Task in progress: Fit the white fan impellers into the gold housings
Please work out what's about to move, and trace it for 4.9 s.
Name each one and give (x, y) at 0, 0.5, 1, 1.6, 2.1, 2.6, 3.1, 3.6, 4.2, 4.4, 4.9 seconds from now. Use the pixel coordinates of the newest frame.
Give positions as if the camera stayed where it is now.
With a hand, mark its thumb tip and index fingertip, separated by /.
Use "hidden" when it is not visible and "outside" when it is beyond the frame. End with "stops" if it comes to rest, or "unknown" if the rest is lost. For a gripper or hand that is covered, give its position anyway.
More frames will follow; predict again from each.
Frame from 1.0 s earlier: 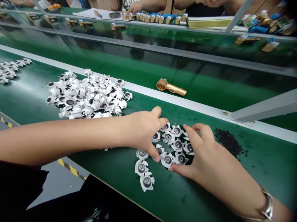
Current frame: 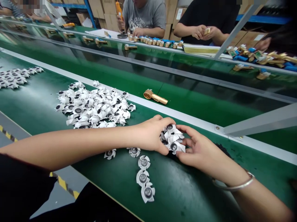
handful of white impellers: (173, 138) (175, 128) (115, 80) (35, 86) (32, 80) (32, 80) (32, 80) (32, 80) hidden hidden hidden
batch of white impellers: hidden hidden hidden hidden (109, 127) (109, 127) (115, 135) (144, 153) (147, 147) stops
white fan impeller: hidden hidden hidden hidden hidden hidden hidden hidden (160, 123) (161, 117) (165, 110)
left hand: (167, 152)/(176, 126) (176, 147)/(178, 121) (100, 97)/(109, 71) (21, 78)/(19, 75) (30, 104)/(19, 84) (90, 163)/(83, 122) (118, 165)/(106, 127) (144, 195)/(143, 143) (164, 132)/(161, 132) (162, 126)/(160, 125) (171, 115)/(164, 106)
right hand: (176, 153)/(173, 128) (171, 143)/(166, 128) (90, 98)/(93, 94) outside/(10, 82) (81, 73)/(90, 77) (127, 148)/(130, 127) (111, 106)/(111, 97) (147, 123)/(139, 121) (193, 146)/(187, 143) (190, 143)/(184, 142) (183, 120)/(181, 124)

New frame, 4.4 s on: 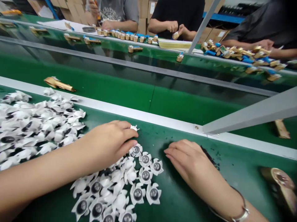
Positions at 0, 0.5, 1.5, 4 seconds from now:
left hand: (135, 142)/(136, 138) (138, 133)/(131, 119) (143, 149)/(141, 126) unknown
right hand: (169, 156)/(164, 154) (156, 133)/(155, 138) (148, 131)/(145, 136) (170, 157)/(171, 171)

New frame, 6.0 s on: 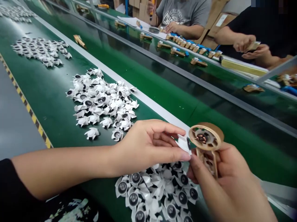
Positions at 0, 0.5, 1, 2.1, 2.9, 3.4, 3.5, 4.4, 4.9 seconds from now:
gold fan housing: (207, 147) (198, 146) (194, 147) (219, 131) (187, 104) stops
white fan impeller: (184, 144) (181, 143) (181, 143) (206, 126) hidden hidden hidden hidden hidden
pile of tiny black washers: (256, 221) (256, 221) (256, 221) (256, 221) (256, 221) (252, 212) (246, 213) (236, 211) (241, 214)
left hand: (191, 163)/(188, 136) (189, 163)/(185, 140) (190, 158)/(188, 143) (179, 142)/(179, 121) (168, 150)/(167, 136) (167, 150)/(175, 138) (166, 149)/(174, 138) (168, 147)/(165, 135) (168, 149)/(166, 134)
right hand: (187, 156)/(195, 147) (191, 156)/(192, 141) (193, 157)/(190, 145) (207, 136)/(217, 128) (204, 218)/(224, 191) (209, 221)/(234, 192) outside/(260, 208) (207, 220)/(236, 207) (200, 218)/(215, 196)

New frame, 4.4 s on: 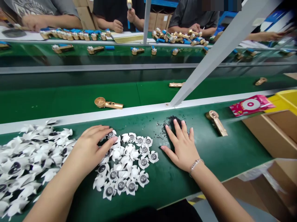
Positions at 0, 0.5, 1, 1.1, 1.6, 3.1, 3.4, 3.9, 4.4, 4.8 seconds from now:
gold fan housing: (176, 85) (176, 85) (176, 85) (176, 85) (176, 85) (176, 85) (136, 91) (124, 121) (119, 127) (113, 132)
white fan impeller: (111, 134) (111, 134) (109, 135) (107, 133) (107, 133) (118, 130) (111, 127) (112, 129) stops
left hand: (116, 139)/(113, 132) (117, 140)/(113, 131) (112, 132)/(112, 129) (110, 131)/(109, 127) (107, 135)/(109, 126) (116, 138)/(112, 128) (108, 134)/(106, 123) (109, 140)/(100, 121) (109, 140)/(100, 124) (106, 139)/(101, 120)
right hand: (164, 146)/(167, 127) (161, 149)/(159, 132) (175, 138)/(174, 135) (172, 140)/(170, 139) (168, 136)/(169, 139) (137, 106)/(134, 95) (140, 94)/(140, 85) (122, 130)/(117, 112) (120, 137)/(109, 118) (119, 139)/(101, 120)

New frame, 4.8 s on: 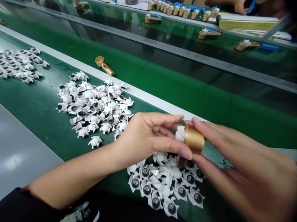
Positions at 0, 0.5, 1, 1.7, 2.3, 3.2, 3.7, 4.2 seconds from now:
gold fan housing: (193, 141) (182, 93) stops
white fan impeller: hidden (149, 120) (163, 116) (198, 155) (193, 152) hidden hidden hidden
white fan impeller: hidden hidden hidden hidden hidden hidden (165, 134) (195, 147)
left hand: (189, 149)/(187, 117) (154, 124)/(150, 112) (167, 123)/(167, 113) (204, 176)/(204, 145) (203, 177)/(188, 137) (83, 88)/(77, 75) (175, 137)/(166, 129) (206, 161)/(200, 142)
right hand: (199, 158)/(199, 121) (241, 126)/(241, 123) (227, 176)/(218, 174) (210, 157)/(204, 156) unknown

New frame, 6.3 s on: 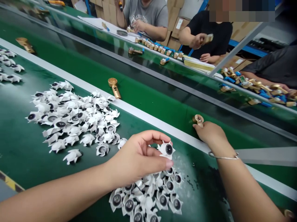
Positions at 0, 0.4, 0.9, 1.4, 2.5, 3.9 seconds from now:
gold fan housing: hidden (176, 140) (173, 141) (172, 143) (180, 126) (193, 119)
white fan impeller: (166, 150) (161, 138) (160, 139) (159, 143) (171, 128) hidden
left hand: (176, 164)/(168, 145) (170, 147)/(162, 133) (169, 149)/(161, 136) (166, 146)/(160, 137) (163, 140)/(159, 124) (162, 153)/(161, 145)

